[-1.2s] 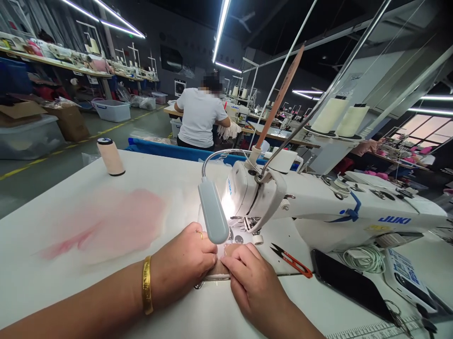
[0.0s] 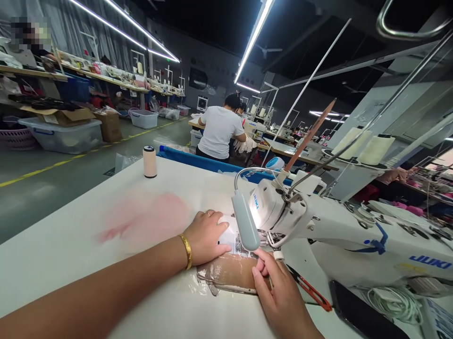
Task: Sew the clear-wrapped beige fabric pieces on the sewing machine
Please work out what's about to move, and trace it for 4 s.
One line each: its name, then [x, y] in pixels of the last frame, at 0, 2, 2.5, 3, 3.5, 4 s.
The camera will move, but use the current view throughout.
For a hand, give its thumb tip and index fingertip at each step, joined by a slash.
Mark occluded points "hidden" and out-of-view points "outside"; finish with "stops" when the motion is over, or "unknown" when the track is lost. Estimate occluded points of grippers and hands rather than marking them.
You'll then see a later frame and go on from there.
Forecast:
sheer pale pink fabric piece: hidden [237, 295] [238, 288] [240, 282] [245, 275] [247, 276]
left hand: [226, 243]/[222, 237] [225, 272]/[230, 279] unknown
right hand: [259, 267]/[251, 249] [254, 281]/[238, 264] unknown

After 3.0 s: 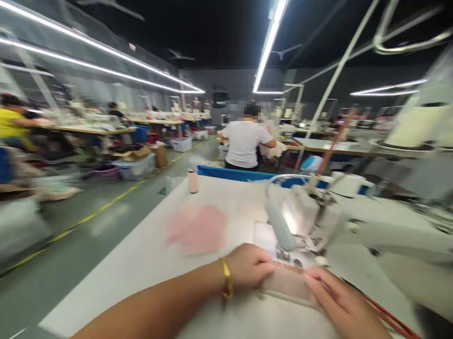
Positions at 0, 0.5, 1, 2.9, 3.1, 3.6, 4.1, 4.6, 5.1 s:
sheer pale pink fabric piece: [287, 285] [291, 279] [293, 279] [274, 273] [274, 273] [277, 275] stops
left hand: [274, 273]/[264, 281] [280, 259]/[263, 272] [283, 262]/[288, 262] [272, 249]/[266, 248] [273, 244]/[271, 247] [278, 252]/[278, 264] [281, 261]/[283, 269] [275, 260]/[278, 260] [274, 258]/[275, 259]
right hand: [304, 276]/[306, 294] [312, 265]/[318, 284] [306, 269]/[308, 284] [289, 309]/[290, 317] [290, 306]/[290, 316] [289, 304]/[288, 313] [295, 298]/[287, 295] [296, 282]/[288, 287] [296, 284]/[291, 291]

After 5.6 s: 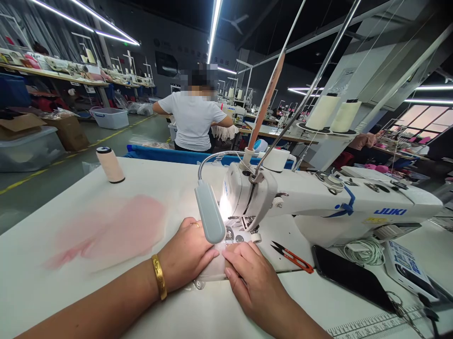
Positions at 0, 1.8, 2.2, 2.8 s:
sheer pale pink fabric piece: [218, 263] [222, 257] stops
left hand: [214, 245]/[217, 246] [214, 263]/[216, 280] [216, 253]/[217, 268] [214, 256]/[217, 272]

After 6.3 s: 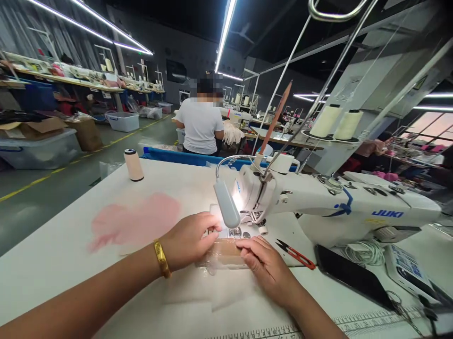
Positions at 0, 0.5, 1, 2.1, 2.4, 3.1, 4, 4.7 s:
sheer pale pink fabric piece: [219, 268] [240, 273] [236, 258] [245, 255] [225, 257] [213, 254] stops
left hand: [219, 241]/[219, 244] [234, 258]/[220, 262] [224, 240]/[207, 252] [239, 250]/[225, 267] [234, 226]/[224, 244] [223, 226]/[215, 227] [226, 240]/[219, 230] [226, 226]/[223, 218]
right hand: [242, 253]/[234, 250] [252, 248]/[255, 260] [255, 238]/[258, 251] [257, 234]/[259, 238] [266, 263]/[256, 257] [234, 300]/[229, 294] [243, 291]/[238, 300] [242, 280]/[229, 286]

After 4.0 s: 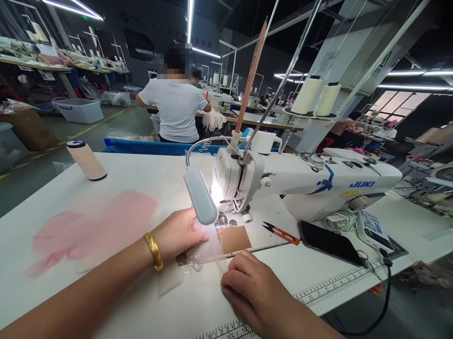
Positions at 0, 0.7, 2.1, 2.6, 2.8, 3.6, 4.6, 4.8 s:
sheer pale pink fabric piece: [200, 256] [199, 253] [211, 246] stops
left hand: [209, 235]/[202, 225] [208, 221]/[205, 211] [213, 229]/[217, 237] [213, 227]/[211, 241] [215, 232]/[218, 242] [213, 233]/[216, 242] [209, 236]/[210, 234] [210, 236]/[211, 235]
right hand: [230, 285]/[225, 295] [229, 273]/[215, 283] [233, 274]/[220, 283] [231, 283]/[218, 290] [230, 281]/[218, 288] [223, 291]/[214, 301] [231, 244]/[217, 246] [231, 244]/[219, 249]

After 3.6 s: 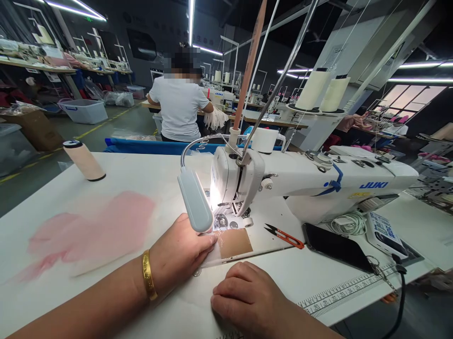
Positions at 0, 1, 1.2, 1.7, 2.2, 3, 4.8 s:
sheer pale pink fabric piece: [212, 250] [212, 249] [212, 249] [212, 248] [212, 248] [214, 248] [216, 242]
left hand: [212, 237]/[215, 246] [208, 239]/[210, 237] [210, 239]/[210, 238] [208, 240]/[210, 239] [206, 240]/[208, 244] [208, 242]/[210, 246] [214, 240]/[210, 257]
right hand: [221, 300]/[211, 310] [231, 248]/[217, 250] [231, 248]/[218, 252] [231, 249]/[223, 259] [228, 245]/[214, 244] [229, 247]/[219, 253] [232, 257]/[216, 262]

